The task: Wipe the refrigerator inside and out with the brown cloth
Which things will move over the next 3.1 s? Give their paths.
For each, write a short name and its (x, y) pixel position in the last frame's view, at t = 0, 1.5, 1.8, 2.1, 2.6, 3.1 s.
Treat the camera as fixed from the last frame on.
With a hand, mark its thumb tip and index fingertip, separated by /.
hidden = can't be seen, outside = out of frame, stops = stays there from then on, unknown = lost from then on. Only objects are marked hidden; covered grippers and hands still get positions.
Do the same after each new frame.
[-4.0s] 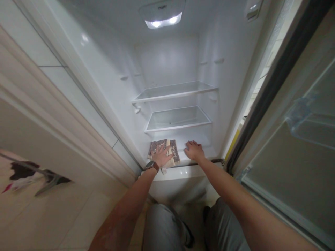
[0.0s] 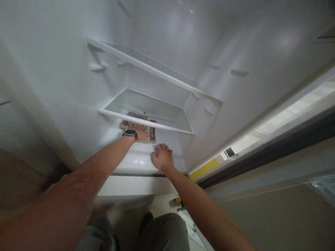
brown patterned cloth: hidden (146, 125) (146, 128) (144, 136) (137, 147) (137, 154)

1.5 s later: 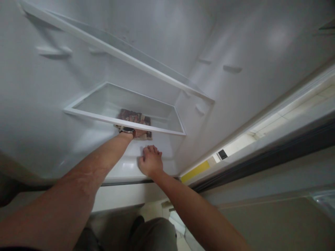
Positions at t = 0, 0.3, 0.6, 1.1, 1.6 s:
brown patterned cloth: (134, 125) (134, 129) (131, 137) (122, 151) (122, 159)
left hand: (147, 130)/(143, 122) (148, 135)/(144, 127) (145, 143)/(141, 131) (138, 159)/(135, 144) (137, 167)/(133, 150)

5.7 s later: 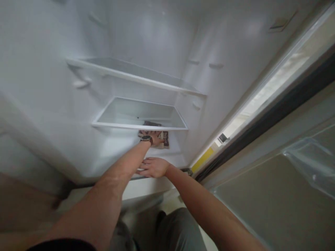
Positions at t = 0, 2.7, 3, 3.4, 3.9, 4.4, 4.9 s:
brown patterned cloth: (154, 135) hidden hidden (124, 143) (123, 151) stops
right hand: (143, 177)/(135, 174) (140, 176)/(140, 157) (141, 176)/(140, 156) (141, 175)/(139, 152) (140, 176)/(139, 153) (139, 175)/(141, 157) (139, 175)/(141, 157)

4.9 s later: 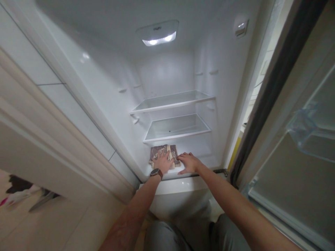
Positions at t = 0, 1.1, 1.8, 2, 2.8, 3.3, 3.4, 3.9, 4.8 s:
brown patterned cloth: (164, 156) (164, 155) (164, 156) (165, 155) (165, 155) (165, 156) (165, 156) (188, 159) (187, 150)
left hand: (173, 159)/(169, 151) (173, 158)/(170, 151) (173, 158)/(170, 150) (173, 158)/(170, 150) (173, 158)/(170, 150) (174, 157)/(170, 150) (176, 158)/(171, 150) (198, 162)/(196, 154) (163, 160)/(163, 154)
right hand: (178, 175)/(177, 161) (178, 175)/(177, 161) (178, 175)/(177, 160) (179, 175)/(177, 160) (179, 175)/(178, 160) (179, 166)/(179, 155) (182, 156)/(183, 153) (194, 150)/(194, 151) (177, 152)/(179, 145)

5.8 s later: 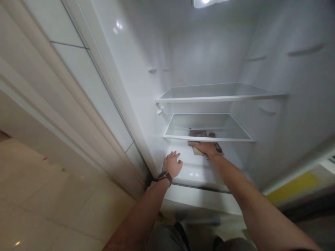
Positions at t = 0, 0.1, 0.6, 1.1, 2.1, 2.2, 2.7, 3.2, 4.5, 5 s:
brown patterned cloth: (205, 145) (205, 146) (208, 157) (207, 153) (238, 133) (232, 137) (229, 129) (224, 118) (190, 118) (219, 117)

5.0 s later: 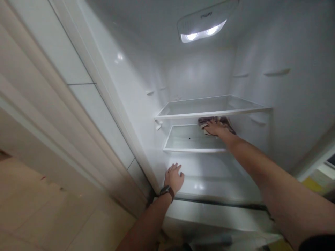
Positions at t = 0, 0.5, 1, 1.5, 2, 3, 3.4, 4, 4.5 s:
brown patterned cloth: (216, 126) (220, 130) (225, 135) (224, 134) (224, 133) (221, 129) (218, 129) (211, 136) (212, 137)

